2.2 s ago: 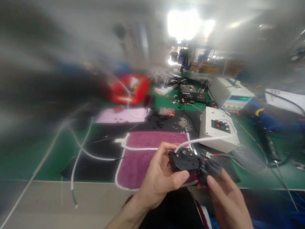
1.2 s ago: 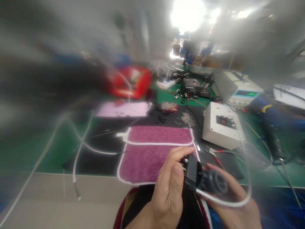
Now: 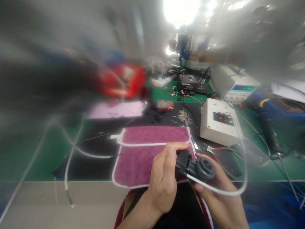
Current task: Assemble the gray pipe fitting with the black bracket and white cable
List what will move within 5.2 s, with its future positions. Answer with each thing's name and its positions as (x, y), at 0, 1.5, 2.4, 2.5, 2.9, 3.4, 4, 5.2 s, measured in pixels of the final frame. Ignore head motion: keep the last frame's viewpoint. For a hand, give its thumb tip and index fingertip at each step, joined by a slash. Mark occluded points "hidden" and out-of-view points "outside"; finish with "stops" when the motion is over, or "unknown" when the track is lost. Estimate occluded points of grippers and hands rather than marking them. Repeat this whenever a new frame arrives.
black bracket with white cable: (183, 163) (185, 163) (180, 164) (180, 166) (184, 159) (179, 163) (166, 153) (164, 142)
gray pipe fitting: (203, 169) (205, 165) (201, 163) (201, 165) (198, 160) (199, 164) (182, 151) (172, 139)
left hand: (171, 151)/(189, 150) (174, 153)/(187, 151) (168, 160)/(183, 152) (167, 160)/(182, 152) (185, 163)/(186, 147) (184, 170)/(179, 145) (175, 154)/(178, 146) (170, 143)/(176, 142)
right hand: (193, 181)/(197, 158) (200, 154)/(196, 154) (198, 155)/(191, 159) (198, 157)/(191, 159) (204, 148)/(194, 156) (208, 153)/(193, 154) (232, 154)/(228, 156) (253, 148)/(252, 148)

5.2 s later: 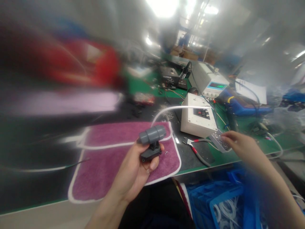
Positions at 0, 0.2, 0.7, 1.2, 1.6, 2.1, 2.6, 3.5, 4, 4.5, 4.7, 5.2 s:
black bracket with white cable: (142, 141) (142, 141) (142, 141) (140, 142) (141, 141) (140, 142) (145, 143) (139, 143) (142, 142) (144, 144) (144, 144) (150, 158)
gray pipe fitting: (152, 136) (152, 135) (153, 135) (153, 135) (154, 135) (155, 136) (162, 139) (155, 136) (158, 137) (161, 139) (161, 139) (168, 156)
pinch of small screws: (221, 136) (222, 137) (203, 146) (166, 157) (164, 157) (164, 157) (164, 157) (164, 157) (164, 157) hidden hidden hidden
left hand: (149, 141)/(157, 139) (149, 142)/(156, 140) (148, 141)/(157, 140) (146, 142)/(156, 140) (147, 143)/(156, 140) (148, 143)/(154, 140) (153, 147)/(153, 135) (148, 143)/(151, 140) (150, 144)/(153, 137) (153, 147)/(154, 137) (153, 147)/(154, 137) (171, 175)/(157, 144)
right hand: (223, 138)/(222, 138) (224, 137)/(223, 138) (207, 146)/(205, 145) (172, 157)/(170, 155) (176, 156)/(174, 155) (176, 156)/(173, 157) (163, 156)/(157, 155) (171, 157)/(169, 158) (172, 153)/(171, 152) (165, 153)/(161, 152) (170, 150)/(166, 149) (169, 164)/(166, 145)

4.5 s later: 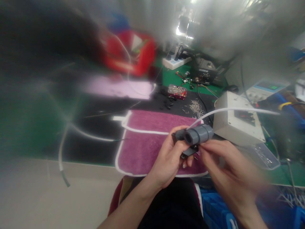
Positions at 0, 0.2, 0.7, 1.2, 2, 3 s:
black bracket with white cable: (180, 135) (180, 136) (187, 151) (188, 154) (184, 152) (182, 149)
gray pipe fitting: (199, 135) (199, 135) (209, 154) (210, 161) (207, 162) (202, 158)
left hand: (190, 141)/(189, 131) (191, 141)/(189, 131) (212, 175)/(195, 139) (211, 177)/(196, 141) (207, 176)/(195, 140) (200, 172)/(193, 139)
right hand: (205, 150)/(201, 148) (213, 149)/(208, 147) (212, 164)/(209, 142) (213, 171)/(211, 150) (215, 154)/(206, 152) (206, 146)/(211, 150)

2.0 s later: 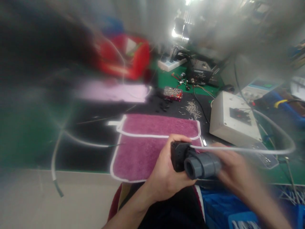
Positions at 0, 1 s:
gray pipe fitting: (202, 166) (197, 162)
left hand: (203, 180)/(190, 144) (196, 177)/(188, 142)
right hand: (211, 156)/(203, 155) (201, 150)/(207, 153)

